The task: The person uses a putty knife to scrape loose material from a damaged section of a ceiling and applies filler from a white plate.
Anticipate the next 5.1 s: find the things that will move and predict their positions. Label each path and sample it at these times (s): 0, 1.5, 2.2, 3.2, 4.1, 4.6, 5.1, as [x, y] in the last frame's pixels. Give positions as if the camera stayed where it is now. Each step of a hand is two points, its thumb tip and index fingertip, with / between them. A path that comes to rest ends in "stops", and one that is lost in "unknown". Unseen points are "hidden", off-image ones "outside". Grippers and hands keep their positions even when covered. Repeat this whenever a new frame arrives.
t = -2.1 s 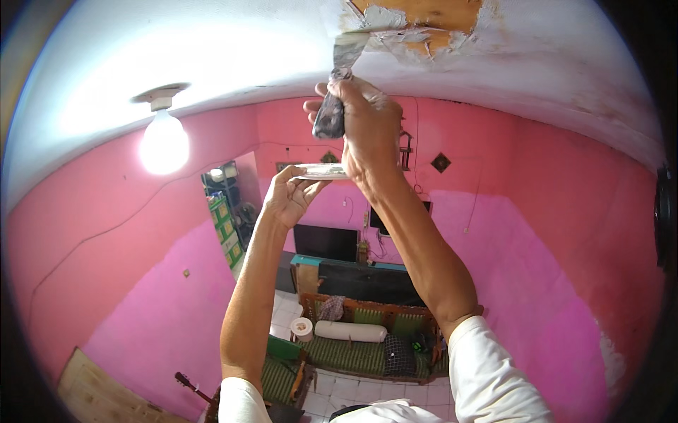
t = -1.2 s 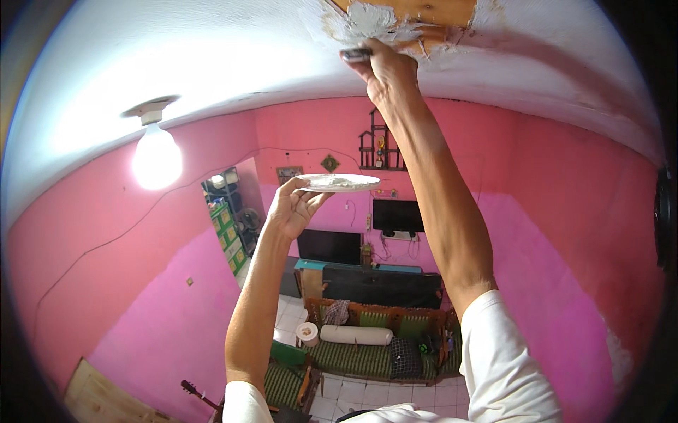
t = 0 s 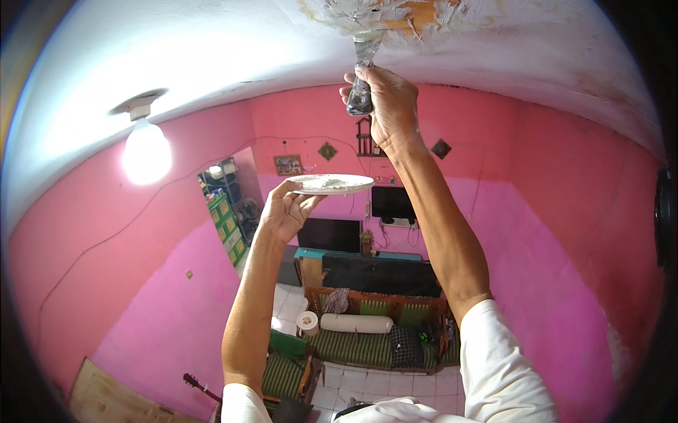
putty knife with dark handle: [363, 70] [415, 313] [383, 188] [375, 70] [349, 84] [344, 26] [352, 64]
white plate of filler: [329, 184] [333, 295] [326, 300] [333, 299] [329, 297] [325, 297] [327, 291]
left hand: [298, 180]/[311, 181] [330, 324]/[327, 309] [325, 327]/[321, 314] [329, 324]/[323, 312] [327, 324]/[321, 311] [325, 323]/[317, 312] [324, 316]/[318, 306]
right hand: [359, 69]/[353, 70] [421, 326]/[416, 320] [386, 198]/[378, 199] [374, 72]/[368, 75] [350, 91]/[338, 86] [333, 23]/[327, 22] [354, 67]/[343, 65]

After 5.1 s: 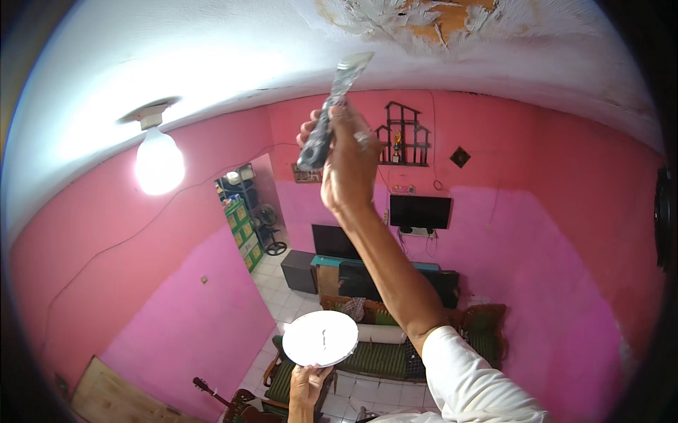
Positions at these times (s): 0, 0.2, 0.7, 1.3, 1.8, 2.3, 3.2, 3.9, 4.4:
putty knife with dark handle: [334, 104] [342, 90] [267, 209] [369, 351] [348, 359] [356, 354] [364, 354] [340, 339] [259, 277]
white plate of filler: [320, 338] [318, 340] [310, 342] [303, 347] [308, 346] [313, 349] [317, 349] [310, 319] [245, 251]
left hand: [315, 365]/[311, 352] [314, 366]/[310, 352] [306, 369]/[302, 352] [316, 373]/[306, 359] [317, 374]/[310, 361] [315, 372]/[310, 359] [316, 373]/[315, 360] [290, 347]/[300, 333] [209, 251]/[232, 243]
right hand: [335, 109]/[323, 105] [345, 92]/[332, 88] [279, 226]/[270, 194] [377, 356]/[374, 351] [358, 366]/[354, 358] [369, 362]/[364, 351] [375, 362]/[374, 352] [344, 359]/[342, 355] [261, 280]/[262, 265]

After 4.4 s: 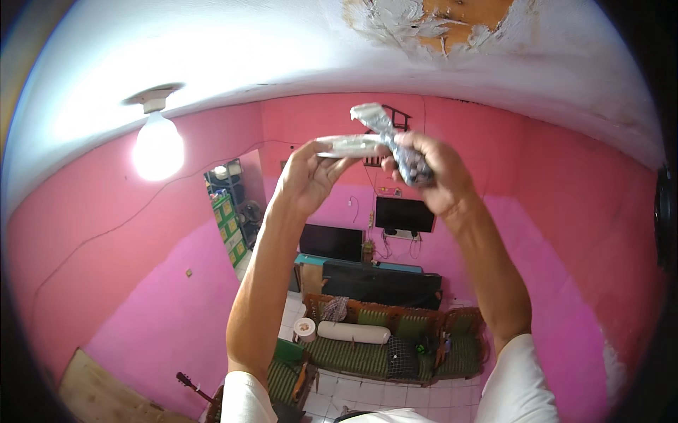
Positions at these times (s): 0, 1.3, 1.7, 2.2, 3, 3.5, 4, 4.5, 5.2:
putty knife with dark handle: [392, 142] [394, 74] [394, 77] [374, 76] [399, 64] outside [433, 103] [399, 94] [400, 86]
white plate of filler: [355, 145] [370, 102] [358, 100] [350, 113] [384, 109] [384, 99] [367, 133] [377, 159] [378, 127]
left hand: [326, 142]/[339, 142] [348, 88]/[367, 99] [352, 85]/[367, 95] [341, 95]/[362, 107] [342, 86]/[366, 101] [339, 72]/[357, 92] [324, 118]/[346, 129] [337, 147]/[350, 154] [354, 112]/[375, 126]
right hand: [404, 136]/[388, 140] [394, 65]/[387, 71] [395, 63]/[389, 70] [376, 62]/[366, 71] [402, 42]/[388, 53] outside [437, 104]/[430, 106] [394, 91]/[393, 95] [396, 74]/[391, 81]

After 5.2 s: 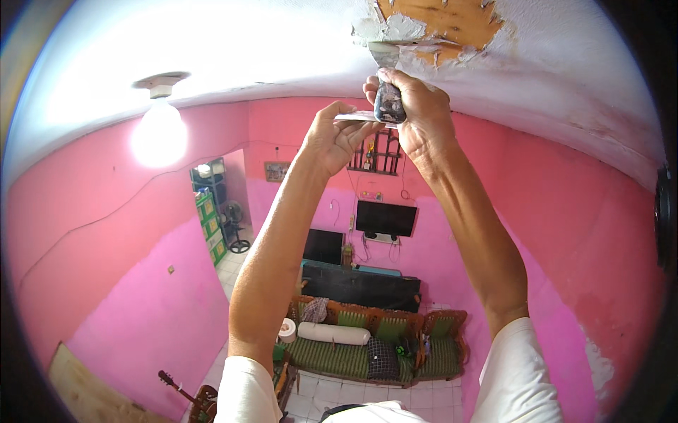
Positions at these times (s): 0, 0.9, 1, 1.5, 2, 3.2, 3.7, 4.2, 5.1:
putty knife with dark handle: [387, 80] [382, 97] [377, 96] [365, 83] [355, 75] [355, 85] [348, 76] [342, 126] [360, 84]
white plate of filler: [367, 118] [349, 154] [351, 155] [350, 142] [341, 149] [340, 163] [333, 166] [311, 167] [335, 206]
left hand: [346, 105]/[364, 118] [314, 144]/[326, 149] [318, 145]/[331, 151] [330, 132]/[343, 138] [325, 138]/[337, 144] [310, 155]/[323, 161] [310, 157]/[321, 162] [297, 170]/[308, 171] [304, 213]/[314, 207]
right hand: [384, 71]/[379, 76] [380, 95]/[375, 102] [374, 94]/[370, 100] [360, 81]/[355, 87] [351, 70]/[347, 78] [354, 84]/[349, 91] [346, 70]/[339, 77] [348, 131]/[336, 129] [359, 83]/[350, 91]

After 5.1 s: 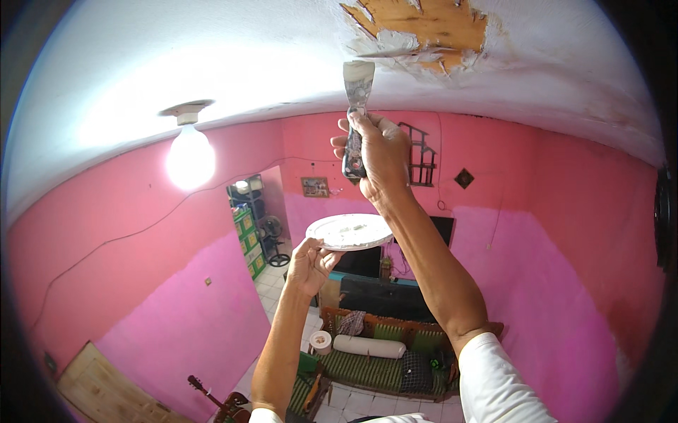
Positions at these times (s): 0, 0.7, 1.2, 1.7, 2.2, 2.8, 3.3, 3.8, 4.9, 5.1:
putty knife with dark handle: [357, 114] [359, 175] [435, 326] [438, 334] [437, 332] [450, 302] [472, 220] [472, 106] [491, 122] [464, 120]
white plate of filler: [351, 232] [327, 233] [348, 305] [350, 320] [349, 326] [369, 315] [397, 268] [445, 147] [453, 146] [441, 166]
left hand: [320, 240]/[331, 233] [320, 252]/[333, 244] [321, 322]/[331, 314] [333, 340]/[335, 330] [338, 349]/[336, 336] [350, 335]/[353, 327] [370, 279]/[377, 275] [415, 140]/[428, 146] [426, 137]/[439, 146] [416, 160]/[428, 166]
right hand: [355, 114]/[350, 121] [362, 187]/[355, 183] [438, 330]/[433, 332] [440, 344]/[437, 340] [441, 340]/[437, 340] [445, 320]/[449, 313] [481, 237]/[484, 230] [500, 113]/[502, 103] [499, 136]/[508, 149] [472, 137]/[476, 147]

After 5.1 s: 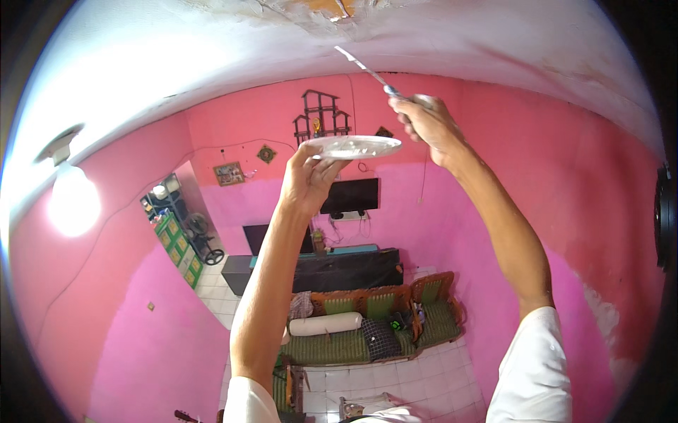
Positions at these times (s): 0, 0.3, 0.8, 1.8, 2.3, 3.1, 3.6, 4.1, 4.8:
putty knife with dark handle: [380, 80] [372, 82] [355, 61] [392, 84] [376, 10] [370, 61] [363, 46] [437, 233] [390, 338]
white plate of filler: [351, 147] [326, 186] [321, 198] [327, 216] [329, 214] [332, 215] [331, 218] [333, 239] [311, 353]
left hand: [314, 145]/[333, 148] [287, 192]/[302, 188] [282, 205]/[297, 200] [284, 221]/[305, 214] [291, 221]/[310, 212] [299, 226]/[310, 214] [297, 229]/[310, 219] [296, 263]/[309, 249] [292, 380]/[298, 364]
right hand: [393, 102]/[400, 115] [365, 92]/[366, 97] [352, 65]/[348, 74] [399, 84]/[391, 91] outside/[376, 4] [372, 64]/[365, 73] [367, 48]/[357, 59] [443, 254]/[433, 256] [385, 352]/[388, 354]

